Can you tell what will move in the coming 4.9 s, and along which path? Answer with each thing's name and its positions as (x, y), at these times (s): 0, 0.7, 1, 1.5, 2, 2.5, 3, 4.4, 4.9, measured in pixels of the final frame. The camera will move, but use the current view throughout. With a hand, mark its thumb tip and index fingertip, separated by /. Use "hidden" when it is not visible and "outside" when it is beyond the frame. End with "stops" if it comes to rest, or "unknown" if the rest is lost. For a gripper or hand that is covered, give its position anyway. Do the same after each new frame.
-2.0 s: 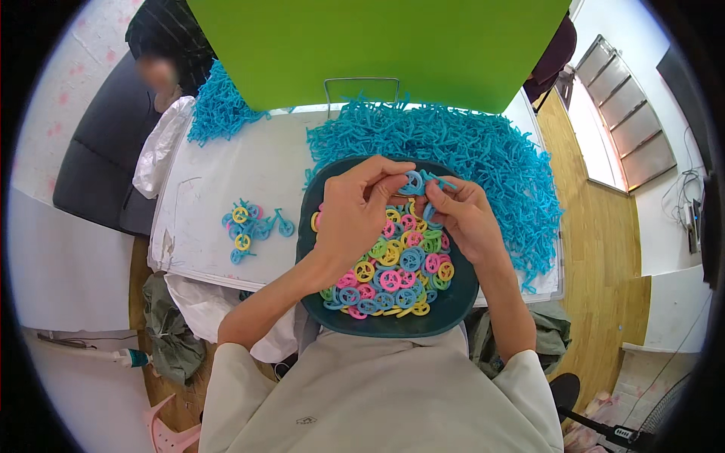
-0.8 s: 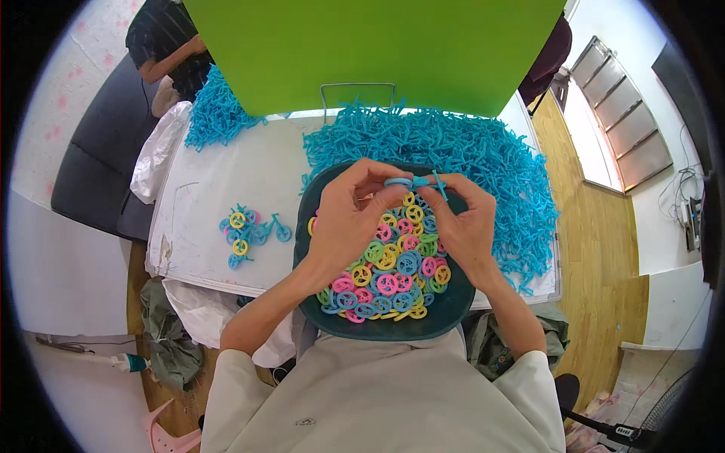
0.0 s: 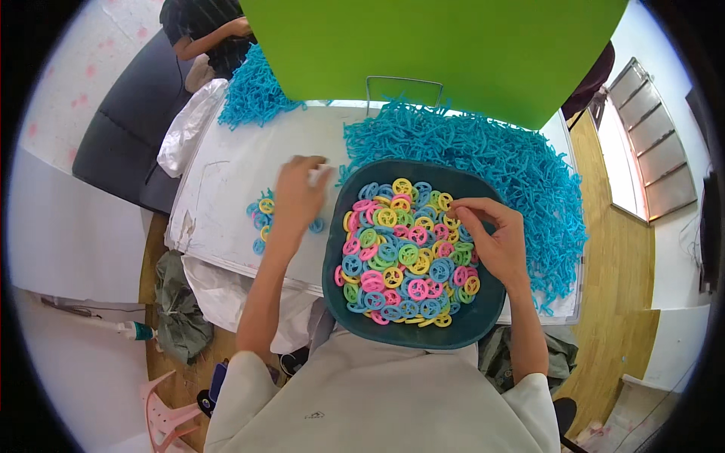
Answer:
blue toy bicycle with blue wheels: (278, 191) (286, 202) (289, 207) stops
blue toy bicycle frame: hidden (367, 146) (453, 185) (460, 207) (458, 211) (457, 218) (460, 206) (468, 182) (472, 193)
yellow toy wheel: hidden hidden hidden (405, 188) (424, 201) (427, 205) (438, 202) (453, 193) (472, 222)
left hand: (325, 174)/(324, 162) (347, 132)/(347, 123) (424, 181)/(424, 174) (398, 217)/(408, 198) (422, 200)/(420, 193) (423, 201)/(418, 199) (427, 195)/(435, 194) (438, 194)/(438, 181) (412, 187)/(414, 173)
right hand: (461, 214)/(453, 205) (467, 202)/(465, 187) (451, 191)/(451, 170) (450, 213)/(455, 201) (455, 218)/(453, 208) (456, 223)/(451, 214) (455, 212)/(452, 205) (476, 172)/(471, 150) (463, 199)/(458, 189)

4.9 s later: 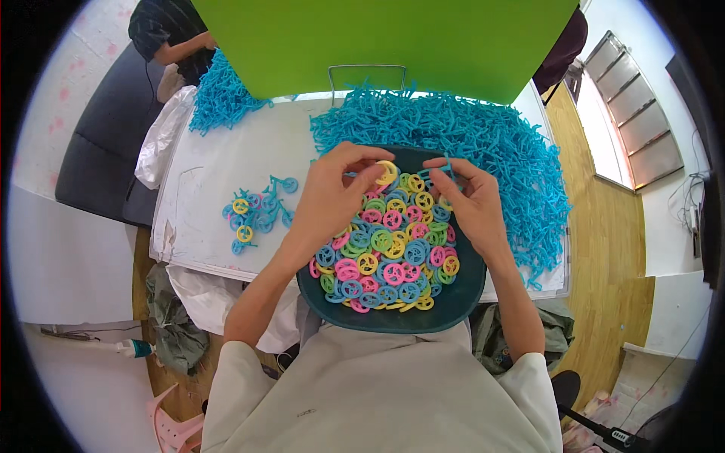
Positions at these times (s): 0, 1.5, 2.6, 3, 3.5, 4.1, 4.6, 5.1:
blue toy bicycle frame: (442, 172) (431, 202) (427, 209) (415, 194) (425, 202) (427, 184) (424, 180) (421, 196)
yellow toy wheel: (445, 202) (430, 234) (429, 245) (421, 224) (429, 226) hidden hidden (422, 232)
yellow toy wheel: (385, 173) (399, 188) (396, 198) (385, 183) (390, 184) (397, 184) (388, 179) (391, 187)
left hand: (379, 171)/(381, 158) (404, 189)/(408, 178) (397, 191)/(399, 183) (381, 173)/(386, 173) (404, 218)/(417, 209) (396, 182)/(397, 170) (391, 179)/(389, 166) (395, 188)/(392, 172)
right hand: (433, 179)/(428, 170) (417, 199)/(415, 191) (407, 214)/(397, 181) (408, 200)/(410, 161) (420, 170)/(410, 159) (416, 192)/(420, 160) (410, 187)/(412, 171) (407, 202)/(401, 182)

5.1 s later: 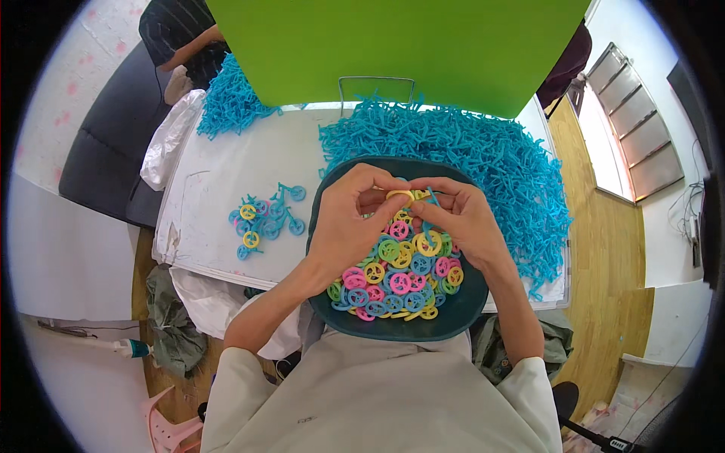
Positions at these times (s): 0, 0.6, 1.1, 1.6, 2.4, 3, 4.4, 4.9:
blue toy bicycle frame: (428, 207) (431, 207) (426, 202) (271, 184) (266, 199) (263, 210) stops
yellow toy wheel: (428, 242) (427, 234) (426, 226) (278, 200) (271, 213) (265, 222) stops
yellow toy wheel: (400, 198) (412, 193) (412, 190) (259, 176) (260, 188) (261, 198) stops
blue toy bicycle frame: hidden hidden hidden hidden (315, 144) (412, 197) (435, 191) (434, 195)
left hand: (403, 199)/(401, 184) (402, 191)/(413, 175) (404, 183)/(413, 171) (254, 171)/(263, 163) (317, 151)/(315, 138) (409, 191)/(409, 174) (405, 186)/(405, 185) (407, 195)/(401, 193)
right hand: (414, 213)/(409, 193) (425, 196)/(424, 190) (425, 197)/(427, 186) (447, 203)/(436, 194) (447, 204)/(437, 198) (429, 205)/(417, 182) (422, 199)/(425, 178) (423, 201)/(425, 174)

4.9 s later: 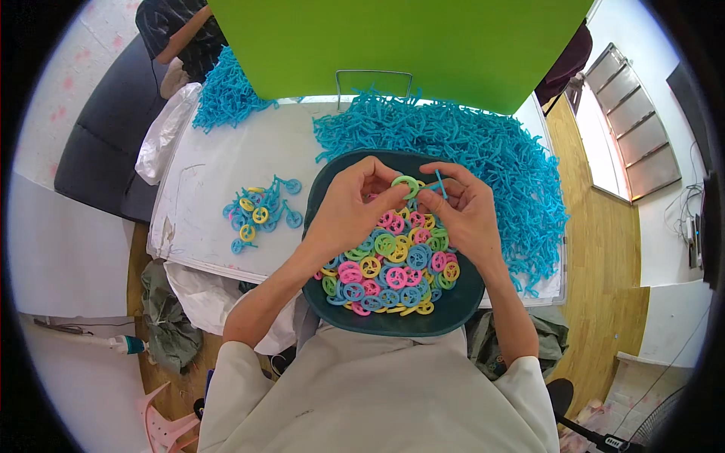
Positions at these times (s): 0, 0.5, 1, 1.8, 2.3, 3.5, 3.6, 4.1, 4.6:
blue toy bicycle frame: (433, 189) (431, 185) (430, 191) (433, 189) (411, 190) (437, 185) (431, 187) (418, 195) (434, 180)
left hand: (405, 189)/(400, 187) (407, 189)/(401, 178) (401, 183)/(407, 168) (405, 186)/(409, 168) (388, 171)/(397, 165) (396, 187)/(389, 180) (400, 189)/(394, 183) (394, 181)/(391, 178) (396, 177)/(409, 165)
right hand: (421, 195)/(423, 168) (422, 190)/(423, 166) (424, 186)/(422, 181) (421, 189)/(425, 178) (426, 206)/(414, 160) (440, 182)/(440, 179) (435, 184)/(433, 181) (423, 203)/(427, 189) (427, 185)/(429, 180)

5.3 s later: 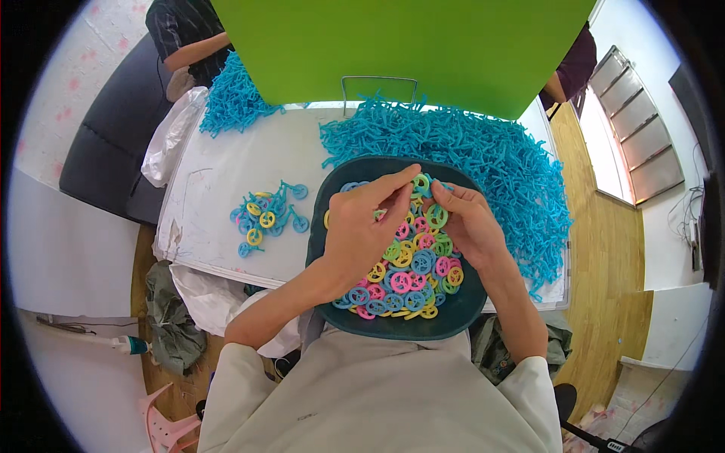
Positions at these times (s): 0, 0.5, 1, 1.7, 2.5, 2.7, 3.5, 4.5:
blue toy bicycle frame: (435, 193) (438, 184) (299, 167) (261, 199) stops
green toy wheel: (436, 215) (377, 196) (322, 181) (269, 207) stops
green toy wheel: (420, 185) (409, 184) (275, 179) (249, 196) stops
blue toy bicycle frame: hidden hidden hidden (324, 147) (442, 176) (435, 185) (431, 198) (434, 190)
yellow toy wheel: hidden hidden hidden hidden (392, 186) (391, 189) (407, 189) (418, 187)
left hand: (403, 193)/(413, 170) (402, 191)/(410, 174) (287, 182)/(280, 161) (322, 152)/(316, 149) (391, 184)/(392, 174) (385, 188)/(390, 175) (401, 184)/(404, 185) (400, 183)/(423, 169)
right hand: (436, 184)/(422, 190) (432, 193)/(440, 184) (418, 210)/(419, 179) (428, 210)/(424, 203) (437, 187)/(441, 175) (435, 194)/(438, 181) (432, 203)/(431, 197) (436, 191)/(425, 191)

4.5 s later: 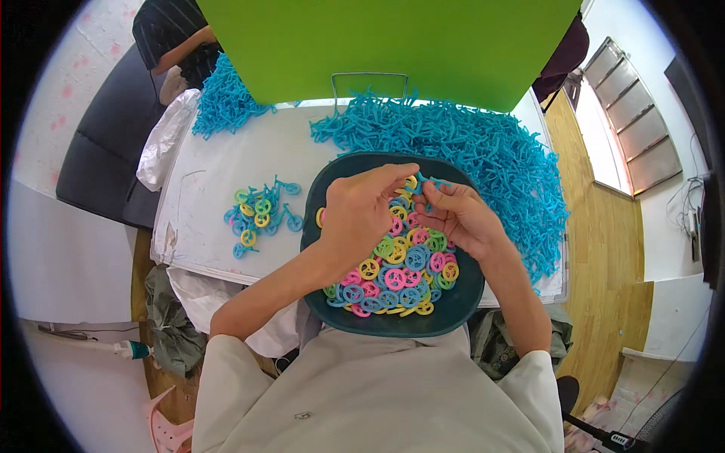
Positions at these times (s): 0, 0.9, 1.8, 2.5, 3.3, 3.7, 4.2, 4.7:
blue toy bicycle frame: (426, 185) (434, 161) (442, 178) (424, 190) (423, 189) (424, 192) stops
yellow toy wheel: (409, 182) (419, 177) hidden hidden hidden (423, 216) (421, 224) (417, 219)
left hand: (391, 178)/(414, 164) (414, 185)/(420, 167) (408, 182)/(408, 179) (398, 192)/(395, 189) (393, 178)/(401, 165) (399, 177)/(407, 167) stops
right hand: (428, 186)/(417, 186) (441, 158)/(430, 149) (429, 178)/(424, 171) (407, 199)/(409, 188) (415, 194)/(416, 180) (422, 187)/(423, 181) (418, 189)/(421, 187) (422, 188)/(419, 181)

